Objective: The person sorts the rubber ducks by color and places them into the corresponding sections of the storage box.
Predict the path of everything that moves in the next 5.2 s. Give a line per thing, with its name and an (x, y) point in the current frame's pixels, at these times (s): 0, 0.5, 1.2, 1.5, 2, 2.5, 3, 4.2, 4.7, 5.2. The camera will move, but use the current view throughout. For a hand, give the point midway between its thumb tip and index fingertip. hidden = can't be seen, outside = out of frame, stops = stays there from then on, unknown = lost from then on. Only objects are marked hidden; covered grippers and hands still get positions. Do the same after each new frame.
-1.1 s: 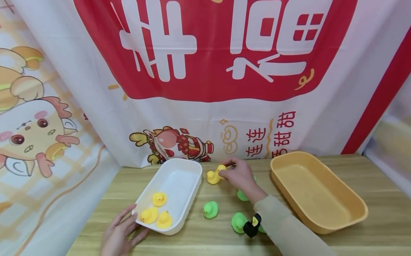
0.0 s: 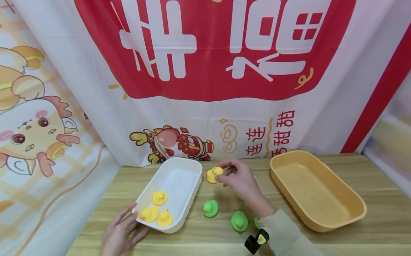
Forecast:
yellow rubber duck: (217, 173) (216, 179) (214, 188) (203, 193) (178, 196) (170, 201) stops
right hand: (214, 172) (213, 177) (210, 185) (199, 189) (172, 194) (164, 199) (167, 199) (167, 200) (166, 199) (164, 194)

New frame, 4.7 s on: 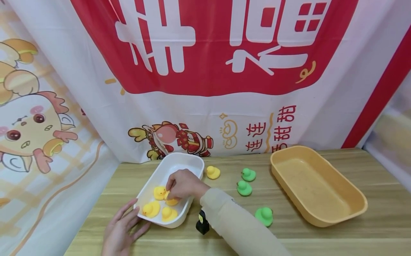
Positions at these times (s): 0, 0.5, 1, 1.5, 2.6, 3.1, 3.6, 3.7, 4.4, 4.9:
right hand: (165, 196) (163, 191) (164, 186) (168, 171) (206, 166) (204, 170) (205, 172) (205, 172) (205, 172) (204, 164)

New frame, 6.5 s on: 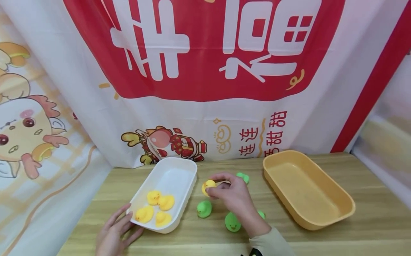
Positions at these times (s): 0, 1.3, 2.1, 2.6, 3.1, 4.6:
yellow rubber duck: (209, 188) (189, 183) (176, 186) (170, 183) (168, 185) (169, 188)
right hand: (205, 183) (184, 182) (171, 185) (166, 181) (162, 183) (162, 181)

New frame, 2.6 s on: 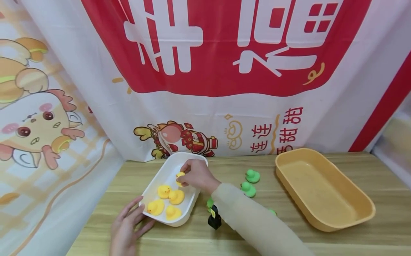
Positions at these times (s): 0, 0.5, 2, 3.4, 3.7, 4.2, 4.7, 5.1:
right hand: (176, 176) (173, 178) (173, 176) (170, 159) (222, 153) (335, 169) (346, 182) (350, 186)

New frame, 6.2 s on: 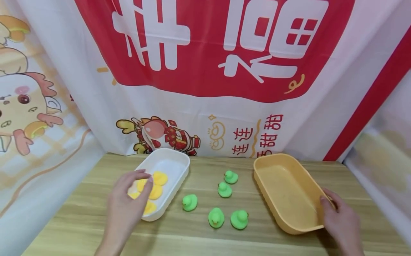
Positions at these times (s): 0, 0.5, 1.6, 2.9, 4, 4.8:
green rubber duck: (189, 203) (189, 203) (193, 203) (211, 189) (284, 200) (301, 211)
left hand: (149, 178) (201, 203) (193, 203) (209, 187) (281, 200) (297, 210)

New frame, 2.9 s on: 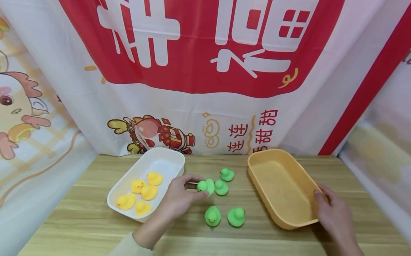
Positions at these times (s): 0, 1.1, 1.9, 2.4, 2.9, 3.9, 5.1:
green rubber duck: (206, 188) (281, 197) (298, 207) (307, 209) stops
left hand: (205, 186) (277, 197) (293, 206) (301, 207) (301, 206) (303, 199) (217, 207)

